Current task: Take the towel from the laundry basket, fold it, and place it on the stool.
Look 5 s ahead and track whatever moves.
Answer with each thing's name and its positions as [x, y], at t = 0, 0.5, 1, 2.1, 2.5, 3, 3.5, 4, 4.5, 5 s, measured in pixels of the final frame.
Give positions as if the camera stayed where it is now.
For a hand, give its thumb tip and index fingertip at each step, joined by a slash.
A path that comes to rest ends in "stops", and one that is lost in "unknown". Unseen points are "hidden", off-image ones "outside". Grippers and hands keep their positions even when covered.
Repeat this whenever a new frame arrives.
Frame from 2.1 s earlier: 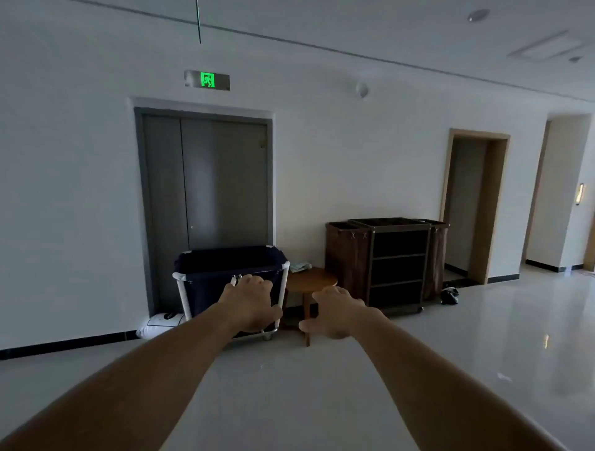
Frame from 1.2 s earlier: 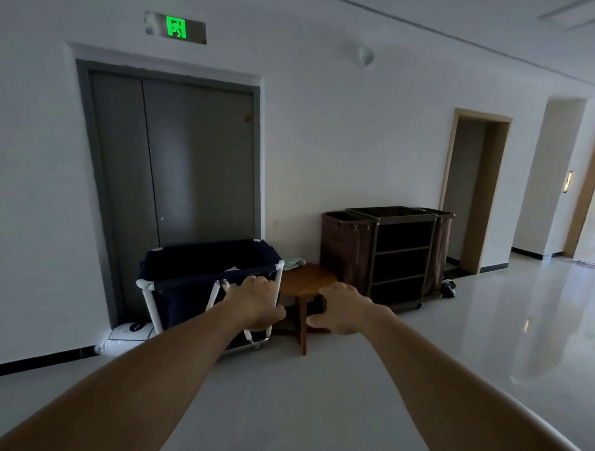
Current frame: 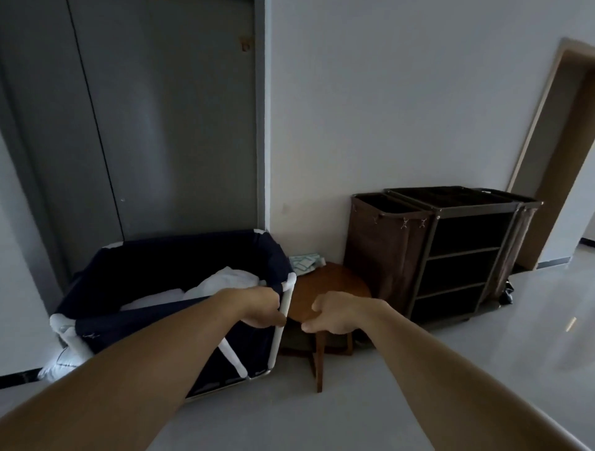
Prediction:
white towel: [230, 280] [230, 280] [230, 280] [230, 280] [224, 284] [240, 238] [299, 202] [333, 229] [334, 258] [329, 270]
left hand: [283, 316]/[270, 321] [288, 260]/[272, 268] [248, 245]/[242, 247] [219, 277]/[210, 277] [219, 286]/[209, 280] [239, 240]/[235, 231] [299, 195]/[296, 186] [328, 218]/[326, 212] [319, 248]/[317, 250] [313, 271]/[314, 270]
right hand: [301, 324]/[313, 306] [295, 269]/[300, 268] [261, 243]/[266, 243] [228, 288]/[223, 274] [231, 290]/[228, 287] [243, 227]/[240, 226] [306, 188]/[304, 180] [338, 209]/[332, 203] [331, 247]/[329, 242] [338, 263]/[343, 269]

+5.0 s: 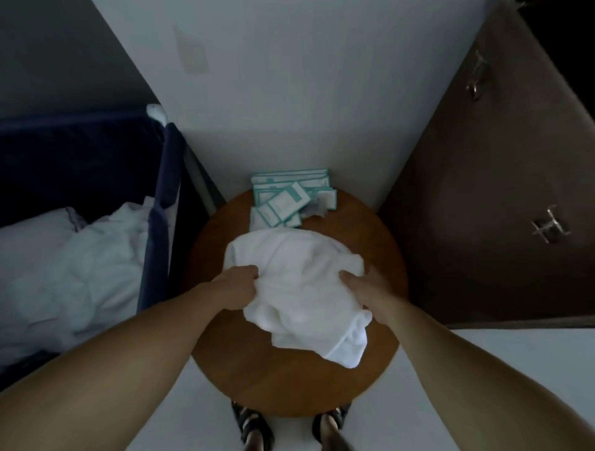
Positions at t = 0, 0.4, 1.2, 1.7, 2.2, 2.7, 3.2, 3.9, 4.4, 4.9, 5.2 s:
white towel: [299, 290] [300, 308] [330, 312] [299, 322] [296, 310] [315, 281] [288, 333] [296, 294] [287, 259] [281, 217] [271, 212]
left hand: [254, 287]/[253, 291] [315, 313]/[323, 246] [239, 250]/[274, 222] [286, 260]/[303, 226] [293, 192]/[306, 183] [261, 304]/[264, 271] [283, 168]/[295, 185] [171, 66]/[225, 82] unknown
right hand: [335, 270]/[356, 262] [322, 250]/[322, 241] [345, 223]/[366, 230] [288, 219]/[334, 222] [301, 278]/[314, 202] [326, 142]/[317, 112] [307, 308]/[280, 215] [254, 184]/[293, 139] outside outside outside

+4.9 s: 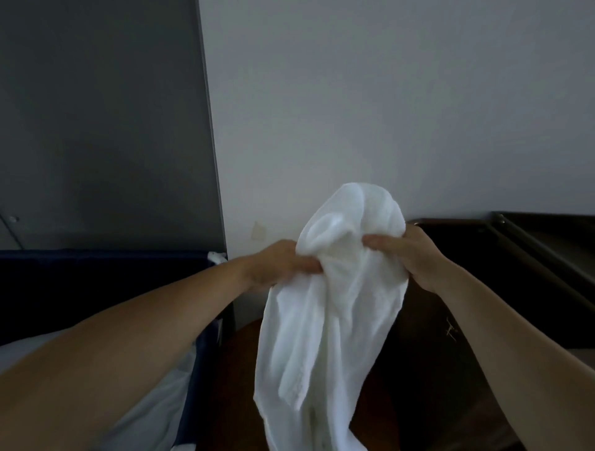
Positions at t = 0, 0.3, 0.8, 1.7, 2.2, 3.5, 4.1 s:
white towel: [325, 312] [321, 309] [316, 328] [342, 334] [333, 343] [336, 361] [323, 354]
left hand: [326, 267]/[325, 260] [335, 234]/[334, 238] [342, 278]/[342, 271] [316, 315]/[321, 305] [329, 263]/[331, 262] [323, 270]/[317, 278] [325, 247]/[338, 277]
right hand: [360, 239]/[364, 232] [361, 237]/[396, 198] [338, 277]/[357, 210] [387, 250]/[371, 242] [359, 288]/[378, 217] [357, 299]/[376, 291] [352, 281]/[355, 280]

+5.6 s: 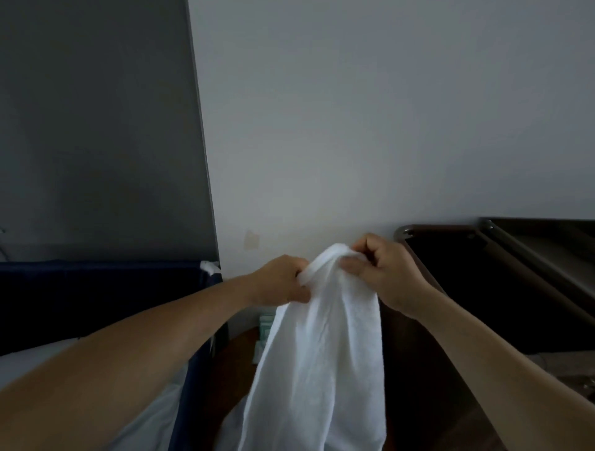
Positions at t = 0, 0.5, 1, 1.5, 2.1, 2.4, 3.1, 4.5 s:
white towel: [321, 353] [312, 357] [339, 343] [332, 345] [325, 348] [345, 332] [326, 354] [331, 340]
left hand: [307, 298]/[306, 289] [340, 253]/[337, 264] [306, 270]/[307, 279] [298, 288]/[298, 289] [342, 261]/[342, 259] [302, 264]/[296, 275] [330, 257]/[324, 259] [327, 257]/[334, 250]
right hand: [336, 260]/[351, 265] [345, 294]/[351, 291] [361, 242]/[371, 243] [356, 241]/[369, 246] [354, 263]/[360, 264] [383, 226]/[393, 231] [327, 284]/[332, 283] [323, 248]/[338, 234]

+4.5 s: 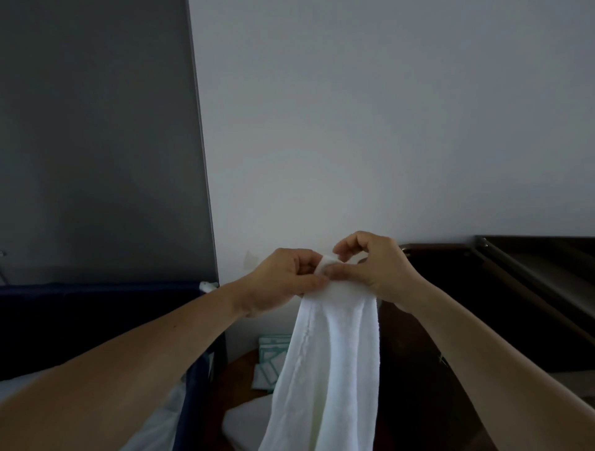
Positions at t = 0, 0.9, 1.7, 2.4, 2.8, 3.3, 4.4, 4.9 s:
white towel: [330, 363] [324, 272] [312, 296] [306, 300] [335, 321] [341, 343] [301, 303] [288, 315]
left hand: [325, 279]/[332, 272] [333, 118]/[329, 138] [306, 107]/[307, 130] [260, 112]/[263, 133] [268, 179]/[271, 168] [327, 254]/[316, 263] [288, 157]/[268, 177] [260, 169]/[240, 186]
right hand: [321, 271]/[335, 256] [374, 189]/[369, 210] [364, 299]/[379, 319] [380, 300]/[384, 314] [380, 238]/[377, 246] [325, 236]/[331, 238] [352, 311]/[358, 322] [381, 316]/[388, 332]

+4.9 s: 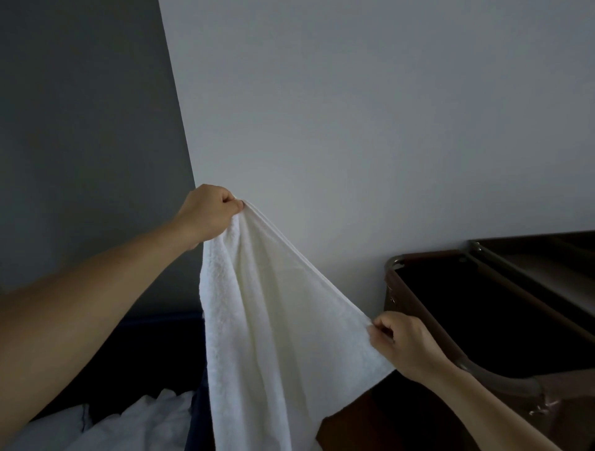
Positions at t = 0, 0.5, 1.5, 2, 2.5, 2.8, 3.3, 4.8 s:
white towel: [274, 335] [281, 336] [317, 364] [324, 382] [313, 364] [307, 303] [301, 287] [263, 329]
left hand: [238, 199]/[221, 216] [224, 212]/[215, 226] [235, 245]/[236, 231] [322, 271]/[319, 274] [303, 262]/[306, 257] [287, 177]/[304, 175] [264, 153]/[274, 148] [190, 241]/[193, 234]
right hand: [367, 329]/[375, 344] [404, 329]/[400, 324] [399, 267]/[397, 269] [331, 273]/[334, 271] [343, 276]/[327, 261] [359, 273]/[352, 244] [359, 317]/[354, 290] [363, 200]/[367, 204]

